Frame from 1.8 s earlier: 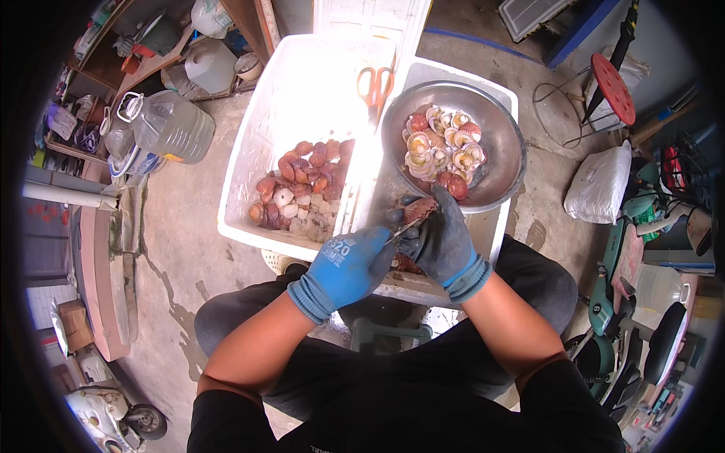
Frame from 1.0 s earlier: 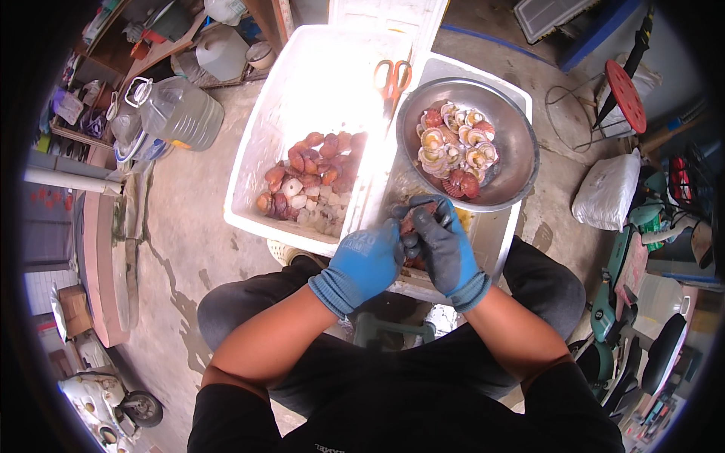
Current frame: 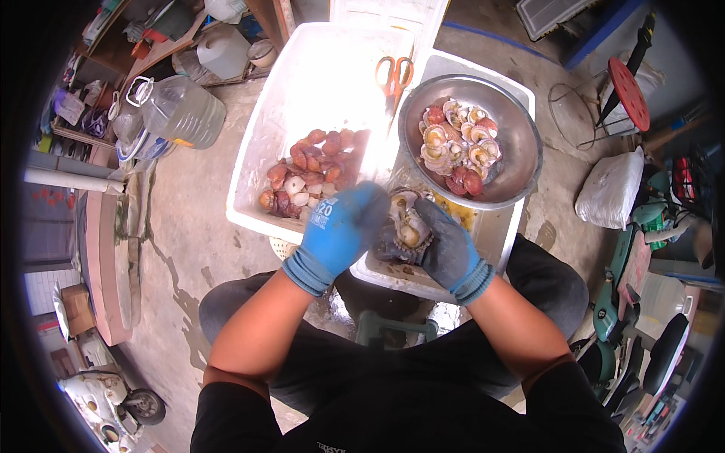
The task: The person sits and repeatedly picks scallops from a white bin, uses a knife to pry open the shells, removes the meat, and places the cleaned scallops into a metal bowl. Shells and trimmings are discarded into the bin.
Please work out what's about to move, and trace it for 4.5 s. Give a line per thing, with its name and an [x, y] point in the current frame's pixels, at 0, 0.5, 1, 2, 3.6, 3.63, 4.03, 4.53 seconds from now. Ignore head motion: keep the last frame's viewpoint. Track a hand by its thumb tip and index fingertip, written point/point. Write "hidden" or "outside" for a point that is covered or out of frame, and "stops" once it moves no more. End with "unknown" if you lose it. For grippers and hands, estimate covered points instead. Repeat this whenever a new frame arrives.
small shucking knife: [396, 225] [393, 222] hidden hidden [405, 237] [405, 237] [406, 230] hidden
reddish-brown scallop: [410, 226] [413, 229] [403, 235] [441, 230] [423, 242] [423, 243] [423, 242] [446, 215]
left hand: [385, 205]/[381, 199] [385, 237]/[378, 236] [382, 210]/[377, 198] [390, 185]/[392, 191] [389, 242]/[391, 234] [392, 245]/[394, 234] [398, 246]/[398, 225] [365, 223]/[359, 225]
right hand: [422, 208]/[402, 196] [423, 206]/[408, 194] [420, 202]/[398, 189] [462, 188]/[426, 196] [443, 199]/[407, 209] [443, 199]/[405, 210] [441, 204]/[407, 214] [468, 180]/[437, 188]

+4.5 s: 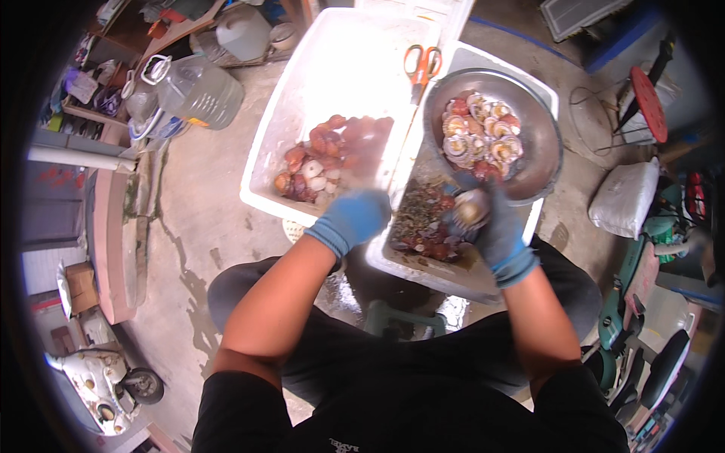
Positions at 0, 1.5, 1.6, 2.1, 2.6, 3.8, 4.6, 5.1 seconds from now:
reddish-brown scallop: [469, 208] [509, 149] stops
red ribbed scallop: hidden [425, 204] [434, 217] [465, 204] [465, 204] [464, 203] [453, 210] [459, 204]
left hand: [384, 211]/[378, 213] [414, 220]/[420, 186] [426, 230]/[431, 196] [423, 242]/[433, 217] [424, 244]/[436, 218] [423, 242]/[430, 220] [427, 238]/[427, 225] [427, 233]/[426, 221]
right hand: [492, 175]/[459, 180] [455, 191]/[399, 205] [463, 193]/[407, 208] [489, 175]/[439, 193] [487, 177]/[436, 196] [489, 174]/[441, 193] [478, 184]/[436, 192] [484, 189]/[446, 187]

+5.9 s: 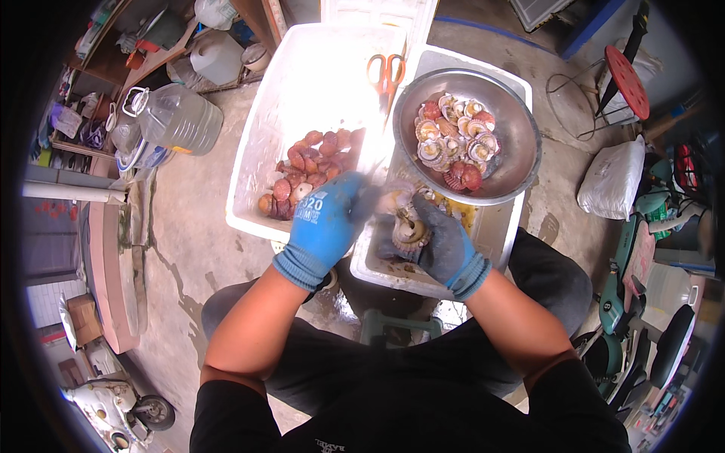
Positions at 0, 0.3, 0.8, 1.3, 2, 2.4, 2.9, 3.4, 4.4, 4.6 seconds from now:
small shucking knife: [372, 181] [392, 215] [367, 203] [380, 187] [407, 229] [399, 225] [381, 227] [396, 217] [409, 214] [402, 209]
red ribbed scallop: [409, 230] [413, 229] [415, 233] [419, 232] [426, 229] [418, 231] [420, 241] [429, 238] [434, 230] [444, 226]
left hand: [373, 194]/[368, 187] [391, 230]/[383, 225] [366, 207]/[359, 205] [372, 199]/[366, 201] [409, 241]/[405, 238] [384, 239]/[382, 234] [375, 238]/[367, 236] [390, 233]/[388, 227] [409, 242]/[417, 230] [406, 231]/[408, 232]
right hand: [423, 191]/[396, 192] [416, 201]/[402, 200] [421, 201]/[402, 203] [434, 200]/[403, 196] [437, 204]/[420, 198] [427, 204]/[406, 203] [421, 214]/[410, 207] [437, 199]/[412, 210] [427, 237]/[415, 192] [436, 225]/[423, 183]

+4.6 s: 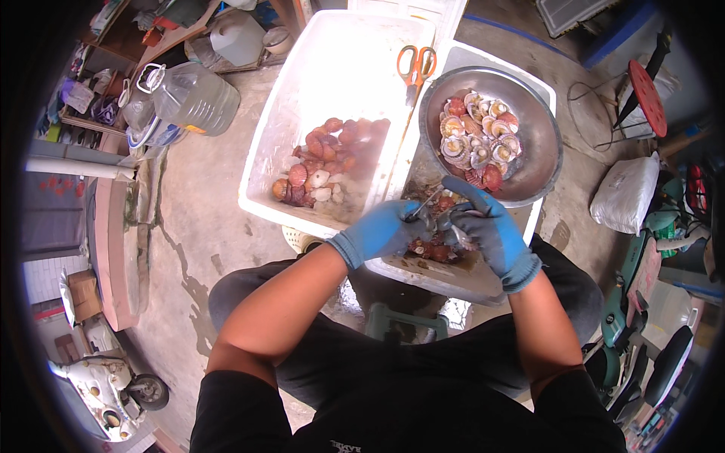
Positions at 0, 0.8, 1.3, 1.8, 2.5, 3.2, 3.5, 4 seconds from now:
small shucking knife: [424, 204] [394, 199] [297, 129] [289, 183] [418, 199] [438, 226] [443, 228] [447, 229]
red ribbed scallop: [462, 224] [494, 186] [470, 171] stops
orange-brown scallop: hidden hidden hidden hidden [402, 222] [468, 204] stops
left hand: [426, 227]/[428, 228] [397, 218]/[397, 227] [304, 147]/[307, 150] [287, 189]/[282, 187] [393, 234]/[417, 205] [426, 245]/[427, 228] [430, 251]/[433, 233] [434, 249]/[440, 233]
right hand: [459, 223]/[448, 179] [496, 162]/[491, 135] [511, 170]/[523, 135] [478, 198]/[484, 167] [450, 198]/[418, 200] [480, 178]/[471, 187] [479, 181]/[468, 187] [482, 184]/[472, 189]

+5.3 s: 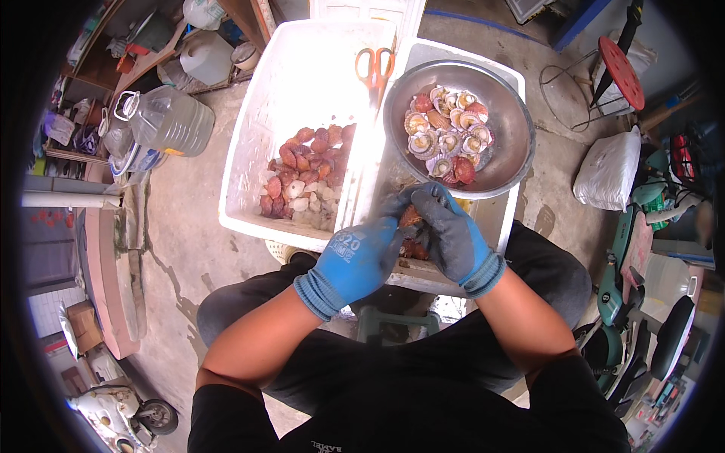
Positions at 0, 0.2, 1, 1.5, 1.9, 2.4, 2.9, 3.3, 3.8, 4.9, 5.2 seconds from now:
small shucking knife: [398, 230] [400, 226] [401, 194] [403, 201] [377, 186] [384, 200] [391, 212] [381, 228] hidden [396, 213] hidden
orange-brown scallop: [411, 215] [413, 216] [411, 209] [405, 223] [397, 219] [405, 234] [410, 221] [422, 225] [421, 229] [419, 228] [430, 220]
left hand: [393, 243]/[398, 220] [394, 240]/[397, 217] [393, 221]/[393, 208] [396, 236]/[397, 212] [374, 219]/[377, 195] [375, 198]/[376, 188] [382, 228]/[377, 224] [361, 234]/[369, 220] [360, 180]/[358, 178] [380, 232]/[382, 219] [369, 239]/[361, 241]
right hand: [420, 194]/[405, 199] [416, 197]/[406, 196] [415, 195]/[401, 186] [414, 200]/[387, 190] [431, 203]/[383, 185] [410, 219]/[399, 191] [429, 186]/[391, 189] [438, 183]/[392, 198] [432, 190]/[403, 201] [426, 193]/[401, 201] [443, 179]/[414, 189]

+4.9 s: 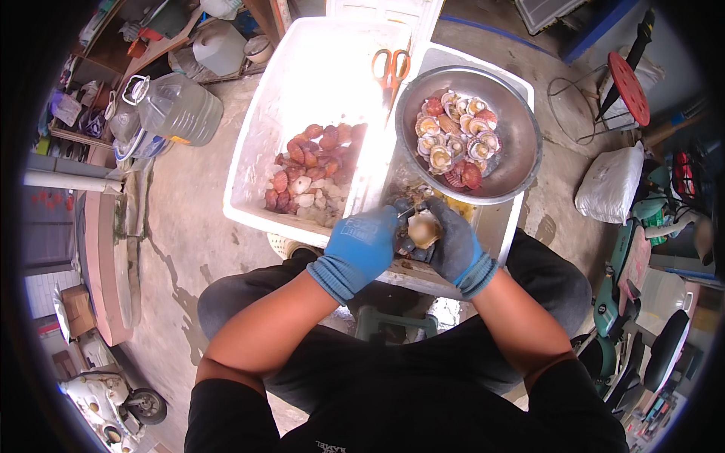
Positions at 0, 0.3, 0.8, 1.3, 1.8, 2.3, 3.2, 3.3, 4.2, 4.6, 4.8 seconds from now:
small shucking knife: [404, 213] hidden hidden hidden [326, 151] [351, 168] [415, 213] [417, 207] [418, 207] [418, 207] [413, 223]
orange-brown scallop: [424, 230] [435, 223] [482, 149] stops
dark crimson scallop: hidden hidden hidden hidden [339, 184] [413, 218] [424, 215] [435, 210] [416, 225] [432, 202] [447, 195]
left hand: [388, 231]/[390, 219] [376, 238]/[367, 239] [311, 189]/[308, 190] [332, 169]/[327, 162] [324, 168]/[336, 169] [386, 204]/[384, 168] [410, 235]/[410, 205] [408, 236]/[418, 199] [403, 239]/[398, 212] [401, 235]/[407, 212] [401, 243]/[408, 221]
right hand: [436, 195]/[410, 201] [452, 183]/[423, 191] [438, 194]/[409, 192] [416, 202]/[394, 203] [409, 205]/[388, 198] [436, 188]/[397, 194] [442, 184]/[409, 199] [451, 179]/[416, 194] [436, 189]/[396, 204] [460, 171]/[418, 187] [469, 167]/[427, 184]

